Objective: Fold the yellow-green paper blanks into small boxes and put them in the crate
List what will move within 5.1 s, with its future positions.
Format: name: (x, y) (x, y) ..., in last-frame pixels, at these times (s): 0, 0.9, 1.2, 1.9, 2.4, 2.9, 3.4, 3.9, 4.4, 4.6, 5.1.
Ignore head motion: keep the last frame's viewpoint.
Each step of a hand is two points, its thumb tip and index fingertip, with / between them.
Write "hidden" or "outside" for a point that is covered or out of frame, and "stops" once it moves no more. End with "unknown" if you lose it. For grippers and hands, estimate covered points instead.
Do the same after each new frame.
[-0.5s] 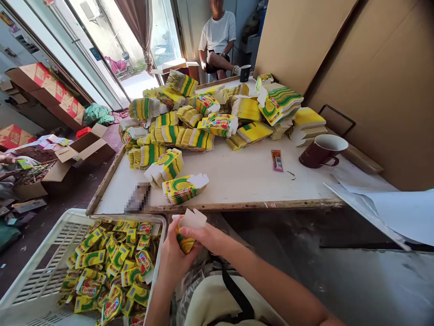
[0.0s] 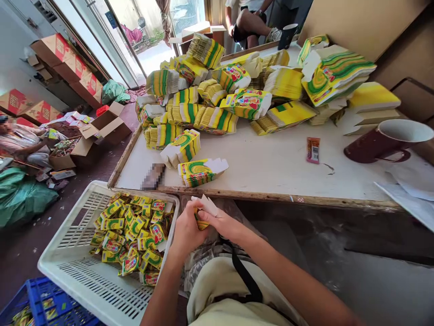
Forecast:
yellow-green paper box blank: (203, 216) (195, 204) (195, 208) hidden hidden hidden hidden hidden hidden hidden hidden
yellow-green paper box blank: hidden hidden (200, 168) (198, 169) (170, 215) (186, 205) (205, 209) (207, 216) (201, 210) (201, 212) (200, 204)
left hand: (203, 222)/(200, 206) (194, 211)/(179, 195) (184, 204)/(175, 195) (137, 220)/(130, 217) (159, 216)/(173, 201) (176, 209)/(175, 200) (213, 223)/(200, 198) (210, 225)/(207, 208) (202, 221)/(196, 203) (204, 223)/(199, 204) (189, 210)/(179, 199)
right hand: (197, 213)/(190, 198) (207, 210)/(199, 204) (207, 216)/(202, 210) (207, 173)/(203, 164) (187, 236)/(183, 208) (207, 201)/(202, 203) (206, 208)/(204, 186) (202, 218)/(194, 197) (209, 215)/(200, 205) (210, 219)/(205, 214) (207, 216)/(205, 205)

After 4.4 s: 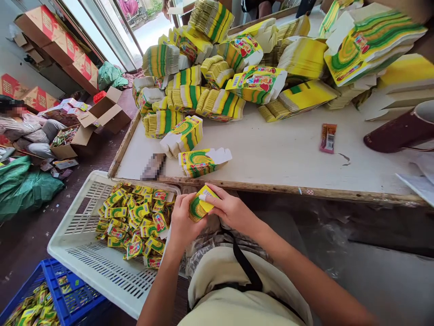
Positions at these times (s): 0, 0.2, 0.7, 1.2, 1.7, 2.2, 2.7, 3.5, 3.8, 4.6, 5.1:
yellow-green paper box blank: hidden hidden hidden hidden hidden (203, 157) (199, 160) (179, 195) (172, 202) (202, 201) (213, 208)
left hand: (203, 213)/(197, 195) (205, 216)/(200, 196) (190, 202)/(179, 191) (192, 202)/(187, 193) (197, 201)/(192, 193) (193, 204)/(187, 196) (134, 225)/(121, 227) (170, 190)/(181, 180) (155, 198)/(174, 191) (212, 215)/(202, 189) (215, 217)/(211, 196)
right hand: (211, 207)/(201, 198) (212, 212)/(206, 206) (209, 209)/(207, 198) (210, 209)/(205, 194) (211, 210)/(209, 192) (199, 217)/(199, 186) (210, 167)/(205, 151) (201, 206)/(193, 181) (187, 225)/(183, 201) (209, 207)/(204, 191) (207, 205)/(203, 183)

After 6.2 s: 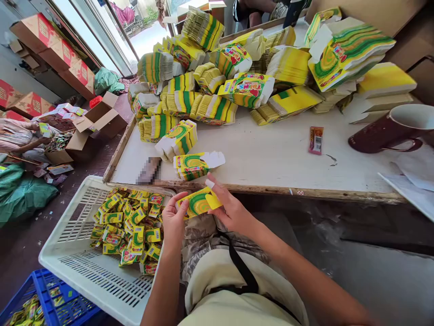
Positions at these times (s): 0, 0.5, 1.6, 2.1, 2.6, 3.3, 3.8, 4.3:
yellow-green paper box blank: (199, 202) (195, 206) (197, 205) (184, 201) hidden hidden hidden hidden
yellow-green paper box blank: hidden hidden hidden (195, 162) (192, 161) (175, 198) (199, 201) (202, 211)
left hand: (189, 200)/(186, 194) (190, 202)/(186, 195) (191, 201)/(187, 194) (171, 203)/(167, 198) unknown
right hand: (208, 208)/(204, 185) (210, 210)/(198, 200) (211, 214)/(202, 207) (199, 204)/(194, 178) (206, 167)/(199, 158) (187, 210)/(186, 200) (205, 213)/(194, 208) (199, 210)/(191, 189)

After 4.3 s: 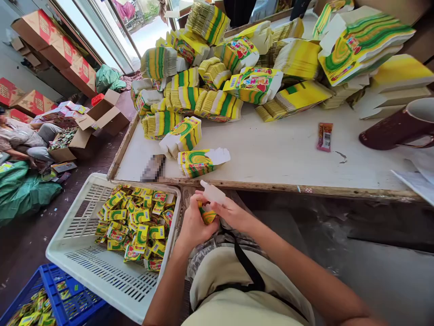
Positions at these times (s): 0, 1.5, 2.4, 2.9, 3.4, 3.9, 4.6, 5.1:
yellow-green paper box blank: (201, 158) (198, 159) (174, 197) (205, 201) (211, 207) (200, 197) (159, 213) hidden
yellow-green paper box blank: hidden hidden hidden hidden hidden (201, 162) (200, 160) (195, 171)
left hand: (213, 217)/(206, 201) (132, 219)/(125, 218) (154, 207)/(180, 183) (209, 224)/(192, 184) (214, 216)/(209, 197) (200, 204)/(186, 191) (153, 209)/(150, 206) (187, 201)/(182, 184)
right hand: (206, 207)/(197, 186) (207, 167)/(202, 154) (186, 214)/(185, 197) (212, 208)/(202, 209) (207, 202)/(200, 184) (213, 203)/(204, 188) (203, 182)/(203, 163) (210, 181)/(201, 170)

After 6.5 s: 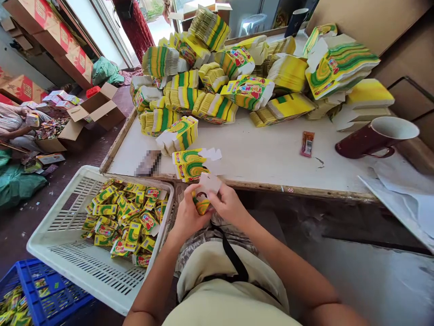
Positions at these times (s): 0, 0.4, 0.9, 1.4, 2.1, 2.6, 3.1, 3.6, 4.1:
yellow-green paper box blank: (203, 197) (197, 199) (193, 198) (194, 198) hidden hidden hidden hidden hidden
yellow-green paper box blank: (193, 169) (193, 169) (193, 169) (193, 169) (194, 170) (195, 165) (189, 151) (190, 158) (171, 184)
left hand: (211, 210)/(200, 186) (207, 208)/(202, 188) (187, 196)/(177, 188) (190, 195)/(179, 186) (123, 206)/(111, 202) (192, 193)/(186, 185) (194, 162)/(186, 163) (209, 197)/(206, 195) (163, 182)/(175, 174)
right hand: (205, 190)/(197, 178) (198, 205)/(190, 186) (204, 203)/(195, 195) (206, 206)/(199, 202) (202, 177)/(201, 164) (206, 169)/(202, 163) (202, 158)/(199, 152) (200, 164)/(196, 157) (187, 194)/(186, 179)

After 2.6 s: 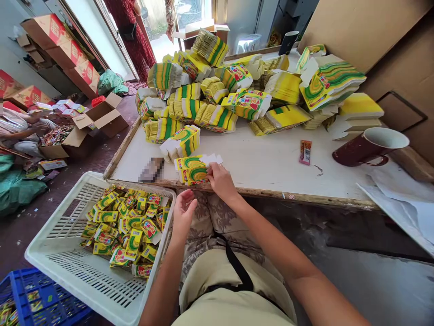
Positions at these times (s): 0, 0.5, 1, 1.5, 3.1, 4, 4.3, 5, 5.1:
yellow-green paper box blank: (198, 172) (193, 158) (193, 165) (176, 190) (200, 202) (158, 201) hidden hidden hidden
yellow-green paper box blank: hidden hidden hidden hidden (199, 159) (194, 163) (191, 163) (180, 194) (180, 197)
left hand: (196, 199)/(190, 191) (198, 169)/(190, 170) (213, 203)/(209, 202) (168, 188)/(179, 180) (210, 209)/(199, 198) (165, 206)/(150, 195) (172, 210)/(167, 202) (168, 199)/(177, 189) (176, 197)/(181, 194)
right hand: (209, 176)/(205, 170) (206, 165)/(202, 159) (203, 171)/(199, 164) (191, 200)/(190, 185) (204, 199)/(193, 190) (195, 174)/(196, 159) (201, 168)/(197, 159) (187, 205)/(187, 199) (192, 200)/(193, 201)

